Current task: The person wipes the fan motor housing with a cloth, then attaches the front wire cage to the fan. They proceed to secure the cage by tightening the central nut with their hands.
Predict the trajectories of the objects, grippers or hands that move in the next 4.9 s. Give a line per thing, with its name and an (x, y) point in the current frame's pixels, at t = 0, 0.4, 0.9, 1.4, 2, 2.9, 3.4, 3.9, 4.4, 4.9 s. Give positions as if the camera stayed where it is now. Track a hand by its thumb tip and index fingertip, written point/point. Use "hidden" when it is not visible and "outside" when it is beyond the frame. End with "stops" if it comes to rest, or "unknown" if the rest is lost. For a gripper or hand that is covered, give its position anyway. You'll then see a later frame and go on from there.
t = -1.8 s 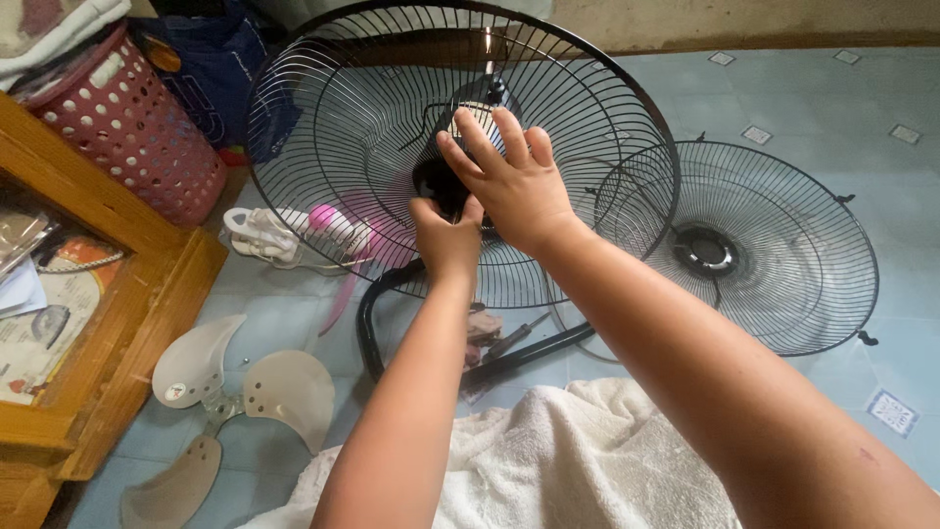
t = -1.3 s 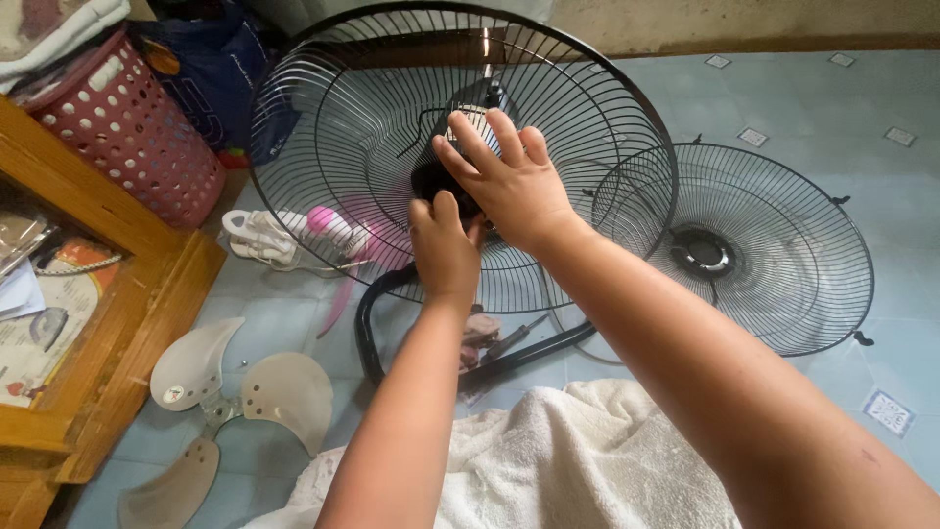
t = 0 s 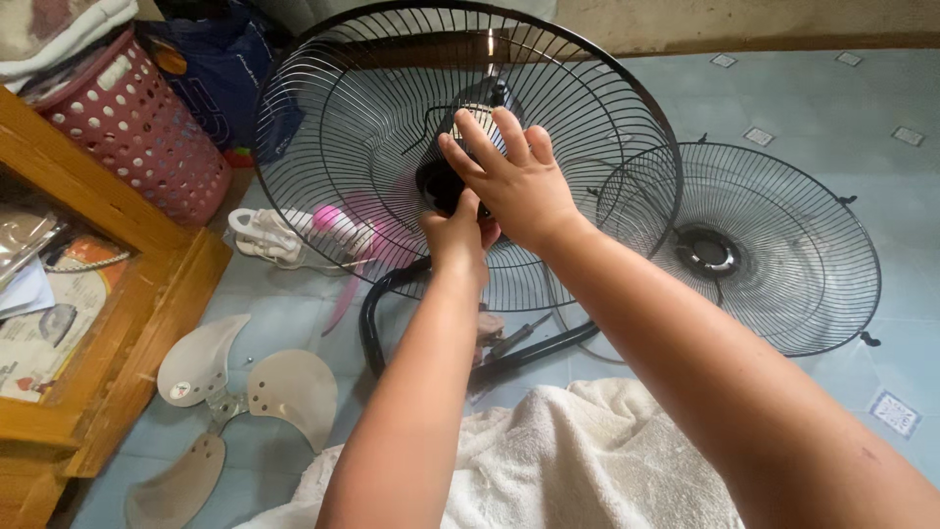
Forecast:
black wire fan cage: (468, 154) (468, 156) (467, 158) (469, 160) (474, 176) (477, 186) (479, 191) (478, 188) (462, 185) (466, 182)
black plastic fan nut: (448, 191) (449, 193) (447, 192) (452, 196) (464, 204) (463, 211) (465, 215) (459, 208) stops
left hand: (473, 185)/(460, 199) (488, 202)/(445, 193) (466, 217)/(462, 191) (453, 196)/(458, 212) (490, 199)/(441, 202) (493, 207)/(449, 206) (497, 213)/(452, 212) (483, 204)/(449, 211) (480, 205)/(452, 213) (490, 208)/(451, 212)
right hand: (493, 200)/(445, 139) (496, 192)/(443, 142) (490, 187)/(441, 141) (499, 192)/(448, 146) (530, 241)/(519, 189) (504, 220)/(500, 191) (461, 157)/(457, 134) (499, 16)/(452, 62) (488, 24)/(454, 48) (495, 17)/(466, 40)

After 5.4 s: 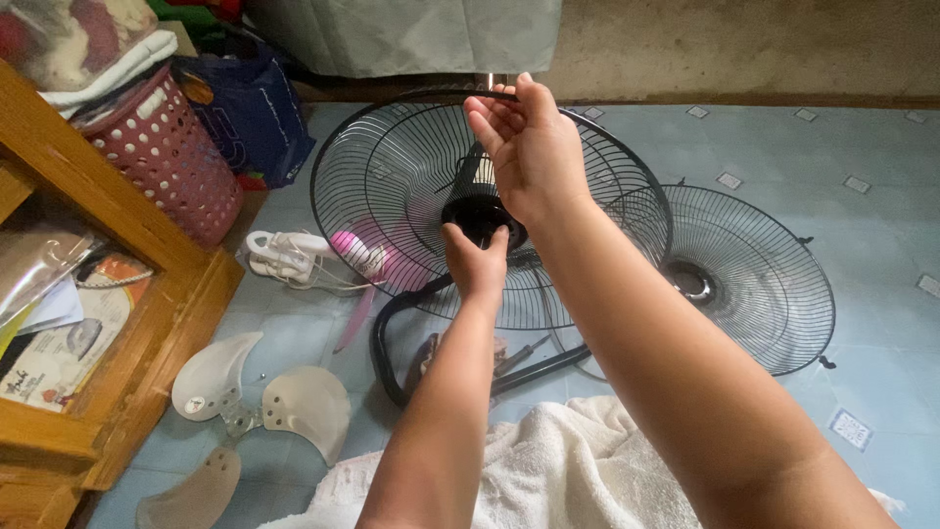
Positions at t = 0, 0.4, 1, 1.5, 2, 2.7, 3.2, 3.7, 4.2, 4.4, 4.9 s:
left hand: (504, 227)/(465, 229) (507, 240)/(478, 227) (490, 251)/(457, 229) (493, 223)/(495, 231) (506, 231)/(463, 230) (504, 247)/(467, 229) (478, 220)/(495, 223) (492, 221)/(487, 223) (509, 229)/(471, 225) (512, 231)/(470, 229) (507, 244)/(485, 232)

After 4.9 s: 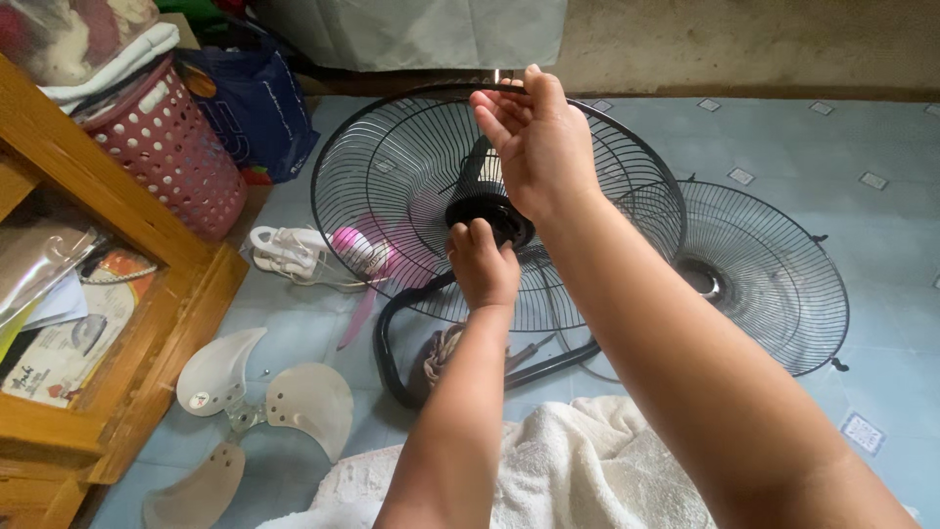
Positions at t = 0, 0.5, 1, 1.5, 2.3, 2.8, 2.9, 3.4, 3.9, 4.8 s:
left hand: (509, 242)/(486, 231) (495, 261)/(457, 232) (506, 240)/(462, 226) (501, 221)/(470, 232) (488, 216)/(469, 237) (464, 220)/(490, 243) (461, 224)/(494, 240) (459, 224)/(500, 240) (504, 223)/(472, 233) (458, 227)/(502, 242)

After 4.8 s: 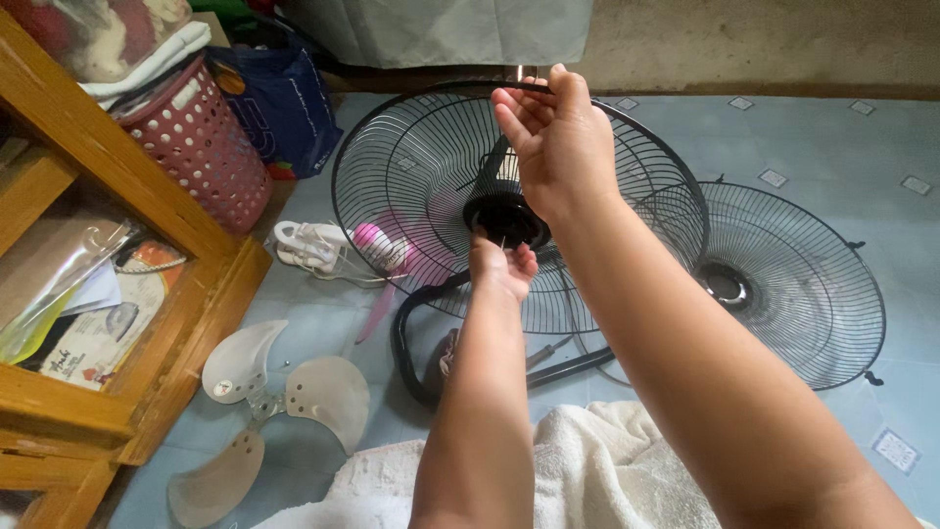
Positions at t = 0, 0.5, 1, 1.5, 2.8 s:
left hand: (475, 224)/(519, 240) (518, 225)/(480, 234) (522, 220)/(483, 232) (505, 218)/(476, 235) (510, 215)/(486, 226)

